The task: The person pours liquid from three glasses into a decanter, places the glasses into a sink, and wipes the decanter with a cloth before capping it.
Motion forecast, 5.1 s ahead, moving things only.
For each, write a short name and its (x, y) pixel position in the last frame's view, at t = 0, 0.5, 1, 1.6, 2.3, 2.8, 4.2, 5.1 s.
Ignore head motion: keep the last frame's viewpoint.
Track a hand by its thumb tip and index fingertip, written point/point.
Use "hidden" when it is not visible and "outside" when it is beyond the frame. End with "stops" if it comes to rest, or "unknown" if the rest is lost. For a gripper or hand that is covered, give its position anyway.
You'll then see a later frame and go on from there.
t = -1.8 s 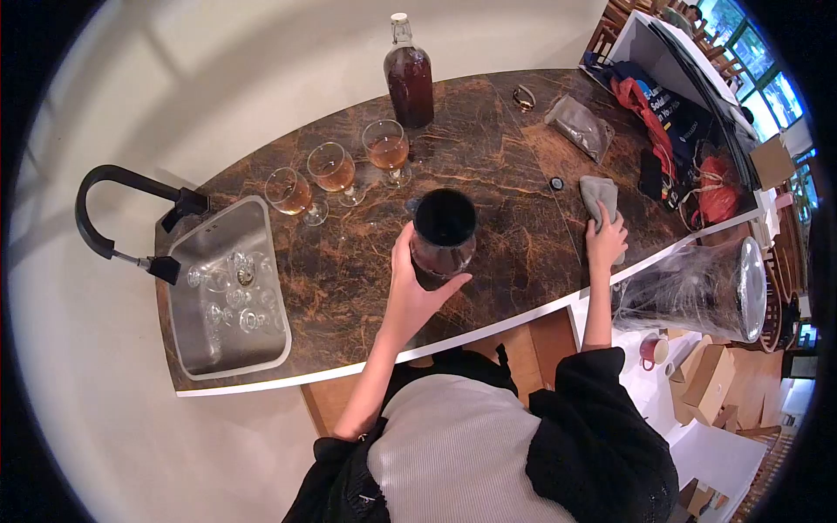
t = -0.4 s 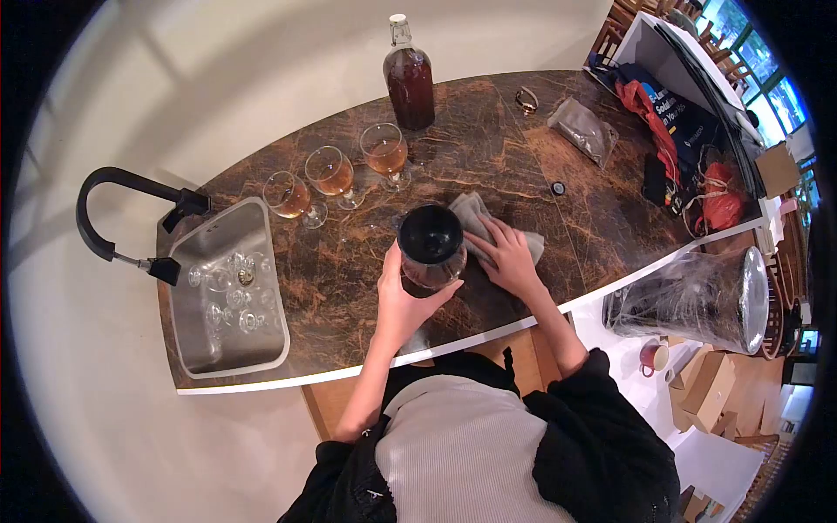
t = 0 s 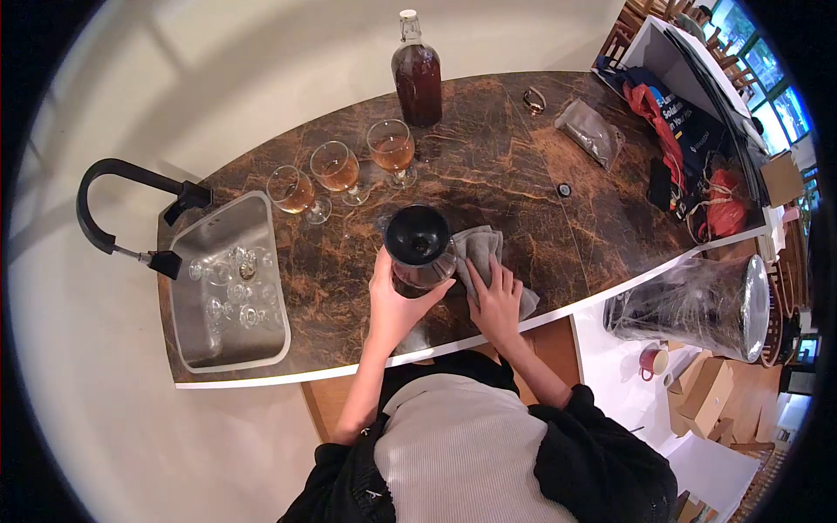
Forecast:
grey cloth: (493, 269) (486, 220) (529, 223) (515, 217) (513, 217) (499, 226) (477, 259) (477, 259)
stemmed glass: (392, 149) (392, 149) (392, 149) (392, 149) (392, 149) (392, 149) (396, 147) (481, 153)
left hand: (448, 284)/(409, 239) (443, 285)/(407, 239) (445, 288)/(398, 231) (427, 304)/(364, 245) unknown
right hand: (473, 295)/(469, 260) (475, 241)/(466, 208) (511, 231)/(519, 198) (388, 180)/(403, 127) (497, 216)/(510, 183) (472, 219)/(494, 185) (386, 171)/(400, 125) (483, 207)/(485, 103)

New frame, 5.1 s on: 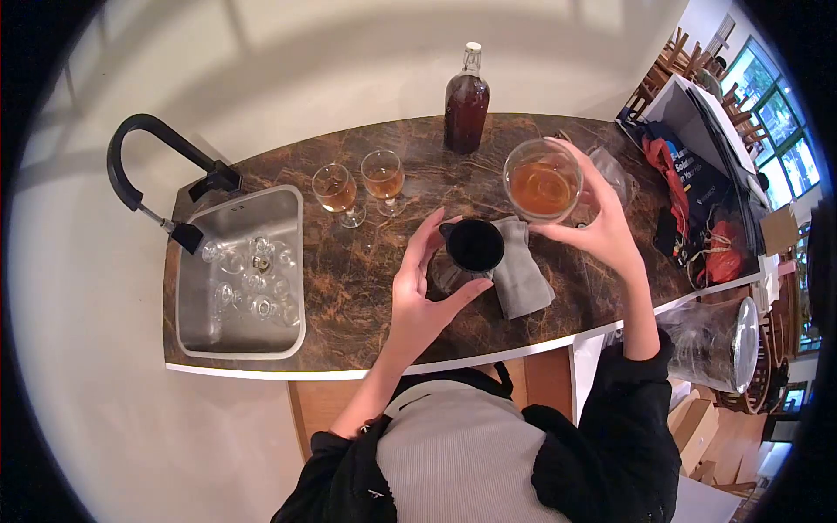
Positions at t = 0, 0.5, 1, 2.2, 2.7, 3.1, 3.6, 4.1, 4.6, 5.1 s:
stemmed glass: (544, 182) (516, 204) (513, 210) (516, 206) (513, 205) stops
right hand: (539, 227)/(553, 142) (537, 236)/(518, 156) (539, 234)/(507, 163) (541, 231)/(509, 164) (549, 222)/(502, 162) (546, 221)/(499, 164) (547, 213)/(493, 165) (546, 205)/(493, 171) (558, 191)/(480, 193) (540, 184)/(477, 226)

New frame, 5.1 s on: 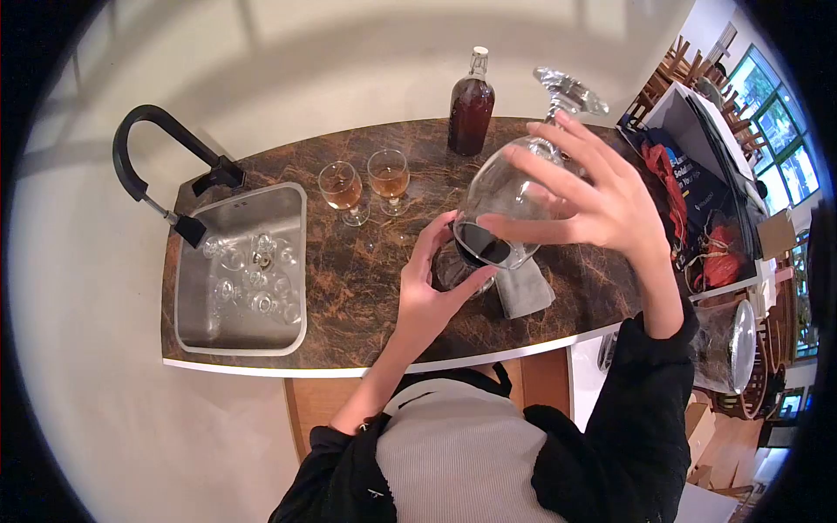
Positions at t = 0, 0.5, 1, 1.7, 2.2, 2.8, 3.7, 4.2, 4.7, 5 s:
stemmed glass: (519, 196) (509, 199) (515, 192) (515, 332) (215, 331) (205, 327) (213, 313) (205, 314) stops
left hand: (491, 274)/(455, 213) (492, 276)/(452, 210) (494, 279)/(450, 210) (365, 305)/(337, 270) (205, 355)/(197, 342) (166, 394)/(162, 386) (163, 384)/(159, 376) (167, 375)/(165, 367) (212, 321)/(210, 307) (284, 306)/(284, 289)
right hand: (547, 181)/(488, 219) (540, 187)/(491, 215) (535, 211)/(519, 147) (535, 389)/(543, 261) (234, 343)/(233, 304) (194, 303)/(207, 321) (220, 300)/(220, 326) (232, 322)/(223, 334) (271, 348)/(274, 353) (616, 211)/(600, 208)

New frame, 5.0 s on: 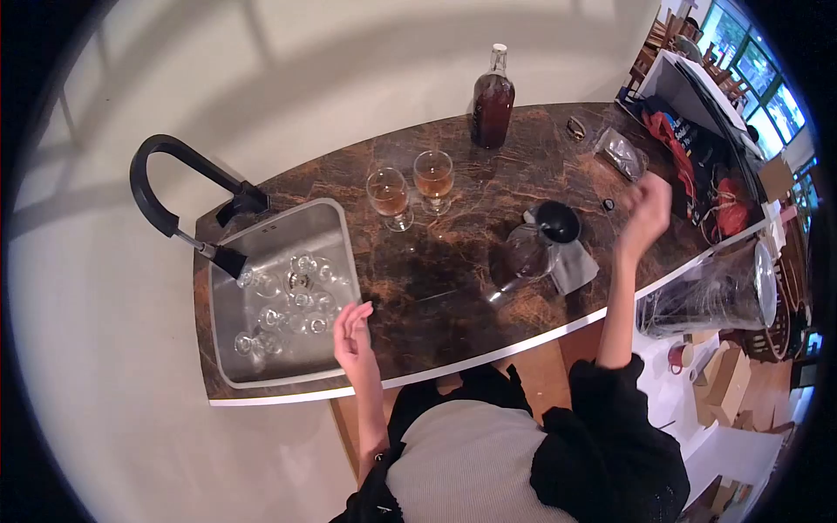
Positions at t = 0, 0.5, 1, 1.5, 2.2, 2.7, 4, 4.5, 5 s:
stemmed glass: (434, 178) (432, 178) (466, 162) (586, 134) (580, 174) (578, 182) (585, 183) stops
left hand: (358, 320)/(354, 303) (419, 294)/(416, 275) (435, 293)/(431, 275) (561, 255)/(523, 193) (561, 253)/(525, 200) stops
right hand: (654, 181)/(640, 180) (441, 204)/(433, 152) (463, 182)/(465, 144) (583, 167)/(584, 107) (592, 210)/(579, 136) (599, 206)/(579, 140) (603, 196)/(581, 146) (605, 194)/(582, 144) (608, 189)/(583, 141)

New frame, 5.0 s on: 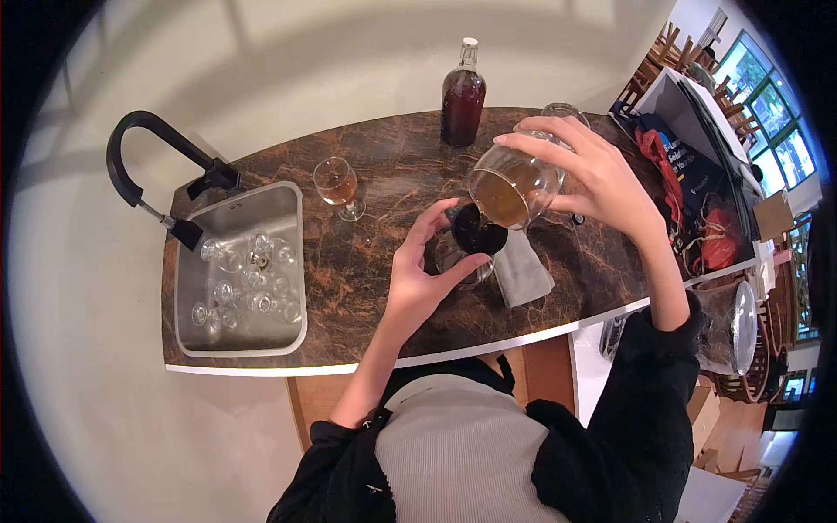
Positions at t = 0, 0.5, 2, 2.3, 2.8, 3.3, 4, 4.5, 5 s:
stemmed glass: (515, 182) (515, 180) (513, 176) (512, 174) (512, 172) (511, 172) (503, 183) (500, 187) (498, 190)
right hand: (545, 196)/(503, 135) (549, 191)/(501, 133) (552, 176)/(488, 142) (555, 174)/(487, 141) (551, 161)/(482, 154) (552, 158)/(488, 167) (534, 166)/(472, 199) (534, 166)/(471, 195) (528, 170)/(466, 199)

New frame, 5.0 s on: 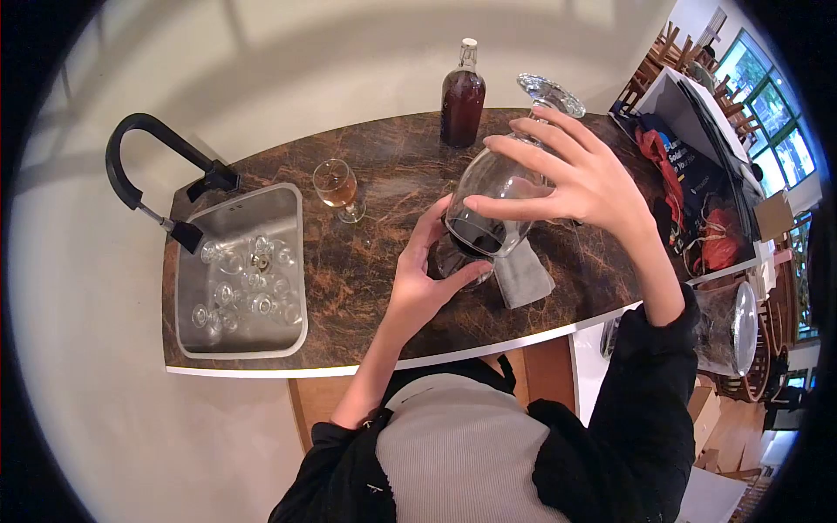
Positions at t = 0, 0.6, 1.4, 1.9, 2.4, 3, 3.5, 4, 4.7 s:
stemmed glass: (498, 194) (548, 150) (317, 320) (182, 308) (188, 273) (217, 272) (214, 279) (210, 284) (210, 284)
left hand: (488, 269)/(449, 197) (432, 298)/(390, 219) (255, 344)/(237, 315) (181, 370)/(176, 356) (172, 383)/(170, 371) (170, 392)/(168, 383) (168, 389)/(165, 379) (164, 373)/(164, 361) (180, 353)/(181, 339)
right hand: (529, 173)/(466, 202) (548, 193)/(546, 111) (332, 374)/(302, 294) (189, 322)/(196, 289) (201, 305)/(204, 281) (232, 300)/(235, 283) (231, 295)/(228, 285) (173, 310)/(176, 304) (317, 205)/(357, 179)

